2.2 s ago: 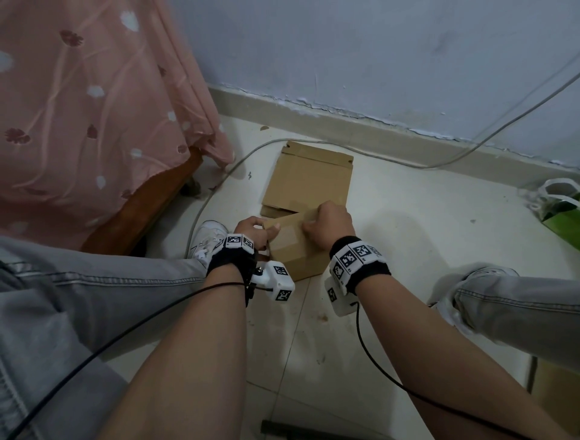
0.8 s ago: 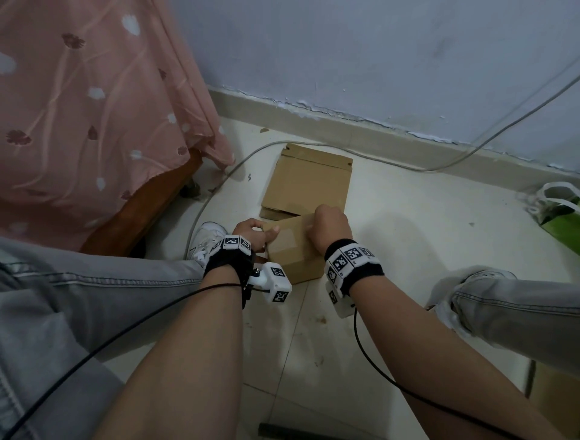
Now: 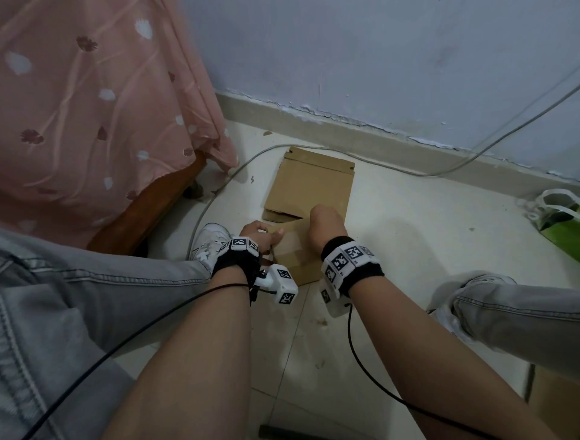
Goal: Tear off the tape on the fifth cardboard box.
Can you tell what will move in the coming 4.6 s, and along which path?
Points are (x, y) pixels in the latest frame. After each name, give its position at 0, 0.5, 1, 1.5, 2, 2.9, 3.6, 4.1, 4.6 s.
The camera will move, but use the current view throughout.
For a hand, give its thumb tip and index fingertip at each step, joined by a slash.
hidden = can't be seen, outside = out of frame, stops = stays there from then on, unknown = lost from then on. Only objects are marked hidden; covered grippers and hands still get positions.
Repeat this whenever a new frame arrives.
small brown cardboard box: (300, 249) (303, 250) (300, 250) (305, 249) (304, 249) (311, 247) (314, 250) stops
strip of clear packing tape: hidden hidden hidden hidden (322, 218) (333, 214) (352, 208) (332, 208) (327, 225)
left hand: (286, 229)/(273, 231) (287, 229)/(274, 231) (287, 229)/(274, 231) (285, 230)/(273, 232) (288, 229)/(276, 231) (322, 254)/(302, 209) (291, 273)/(271, 220) (311, 264)/(290, 209) (293, 280)/(282, 232)
right hand: (320, 223)/(313, 227) (311, 231)/(318, 227) (318, 229)/(318, 232) (319, 220)/(331, 225) (330, 228)/(327, 236) (339, 210)/(337, 215) (370, 201)/(364, 206) (350, 208)/(345, 205) (357, 216)/(354, 212)

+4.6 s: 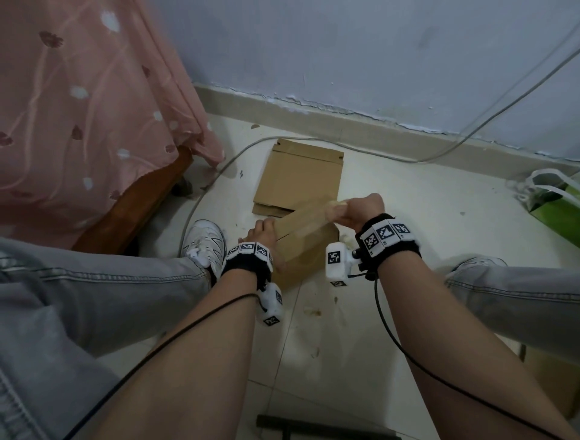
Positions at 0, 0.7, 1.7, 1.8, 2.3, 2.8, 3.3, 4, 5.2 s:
small brown cardboard box: (302, 245) (297, 243) (304, 240) (304, 236) (292, 237) (295, 236) (297, 233) stops
strip of clear packing tape: (315, 216) (329, 210) (316, 206) (319, 200) (371, 186) (350, 228) (345, 240) (340, 249) (340, 242)
left hand: (283, 272)/(272, 225) (275, 275)/(262, 228) (305, 244)/(286, 193) (296, 244)/(276, 196) (276, 253)/(255, 210) (293, 249)/(276, 191) (291, 249)/(278, 194) (294, 246)/(279, 195) (295, 245)/(281, 195)
right hand: (345, 205)/(342, 202) (365, 189)/(351, 174) (316, 200)/(318, 202) (328, 196)/(331, 192) (383, 184)/(383, 177) (358, 215)/(359, 222) (359, 238)/(354, 235) (350, 254)/(355, 257) (351, 251)/(351, 244)

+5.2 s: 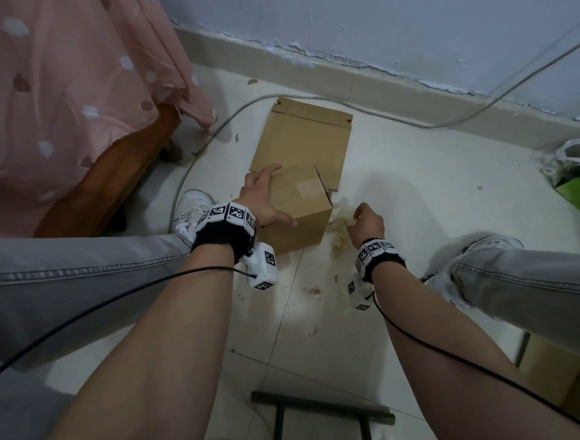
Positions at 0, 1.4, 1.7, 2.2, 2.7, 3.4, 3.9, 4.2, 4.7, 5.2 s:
small brown cardboard box: (296, 207) (296, 216) (296, 216) (293, 215) stops
left hand: (294, 223)/(279, 166) (297, 235)/(275, 187) stops
right hand: (355, 227)/(355, 220) (299, 203)/(312, 196) (318, 193)/(318, 195) (294, 194)/(308, 193) (297, 191)/(312, 195) (295, 192)/(310, 196) (295, 191)/(311, 196) (304, 191)/(311, 194) (299, 196)/(310, 197) (294, 197)/(308, 200)

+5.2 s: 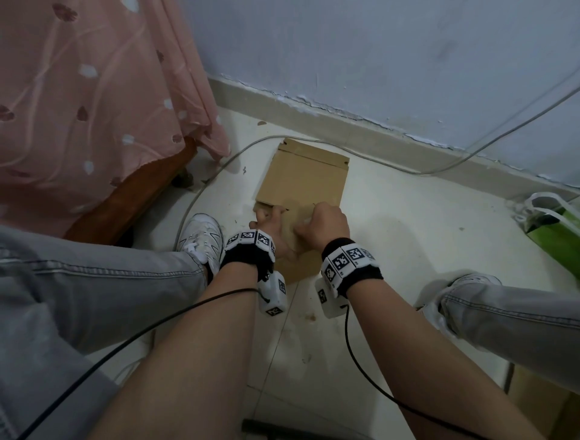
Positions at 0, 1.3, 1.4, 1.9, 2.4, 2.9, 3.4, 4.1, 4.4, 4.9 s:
small brown cardboard box: (295, 242) (295, 243) (294, 242) (294, 242) (300, 241) (295, 242) (293, 244) (301, 240) (301, 240) (298, 230)
strip of clear packing tape: hidden hidden hidden hidden (313, 220) hidden hidden (327, 212) (321, 215) (330, 207)
right hand: (299, 225)/(312, 227) (304, 226)/(315, 223) (305, 226)/(313, 224) (305, 224)/(314, 225) (311, 224)/(318, 220) (310, 215)/(314, 215) (312, 224)/(309, 222) (356, 200)/(348, 198) (312, 213)/(321, 217) (333, 206)/(330, 209)

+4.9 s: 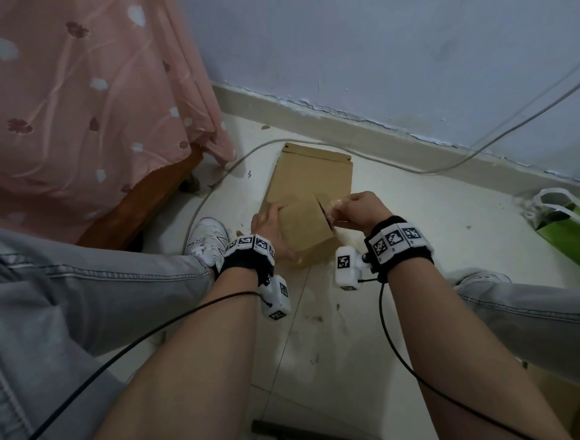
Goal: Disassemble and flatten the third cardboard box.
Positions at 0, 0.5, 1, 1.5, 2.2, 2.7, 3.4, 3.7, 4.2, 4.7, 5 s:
small brown cardboard box: (303, 231) (309, 238) (301, 247) (304, 245) (307, 249) (300, 251) (305, 247) (306, 240) (301, 235) stops
strip of clear packing tape: (333, 208) (323, 215) (378, 192) (348, 198) (341, 198) (330, 222) (331, 223) (341, 201) (355, 241) (342, 247) (345, 247)
left hand: (299, 259)/(281, 208) (305, 262)/(292, 208) (268, 274)/(260, 230) (296, 273)/(264, 227) (289, 262)/(300, 220) (305, 277)/(294, 223) (296, 270)/(297, 218) (288, 265)/(281, 211) (287, 262)/(269, 209) (289, 256)/(274, 206) (290, 256)/(275, 206)
right hand: (337, 207)/(334, 210) (344, 206)/(336, 203) (418, 184)/(417, 177) (372, 179)/(363, 181) (341, 183)/(368, 193) (336, 221)/(335, 215) (329, 223)/(334, 222) (359, 205)/(360, 202) (362, 239)/(360, 242) (352, 255)/(347, 262) (356, 255)/(351, 258)

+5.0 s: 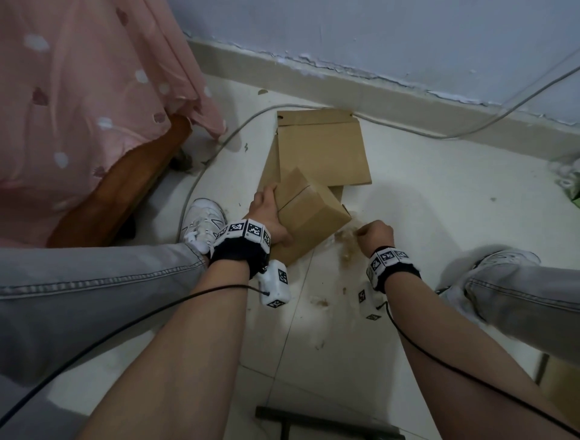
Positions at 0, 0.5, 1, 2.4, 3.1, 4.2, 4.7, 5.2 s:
small brown cardboard box: (304, 213) (306, 213) (302, 216) (286, 230) (283, 228) (294, 225) (303, 226) (289, 229)
left hand: (290, 241)/(272, 185) (290, 242)/(273, 185) (282, 255)/(263, 191) (293, 241)/(277, 185) (296, 239)/(279, 185) (314, 234)/(297, 178) (322, 239)/(310, 188) (292, 219)/(288, 187)
right hand: (364, 235)/(359, 238) (360, 241)/(362, 244) (383, 220)/(387, 221) (298, 210)/(299, 209) (299, 208)/(306, 209) (312, 208)/(318, 211) (318, 215)/(321, 216) (318, 218)/(314, 212)

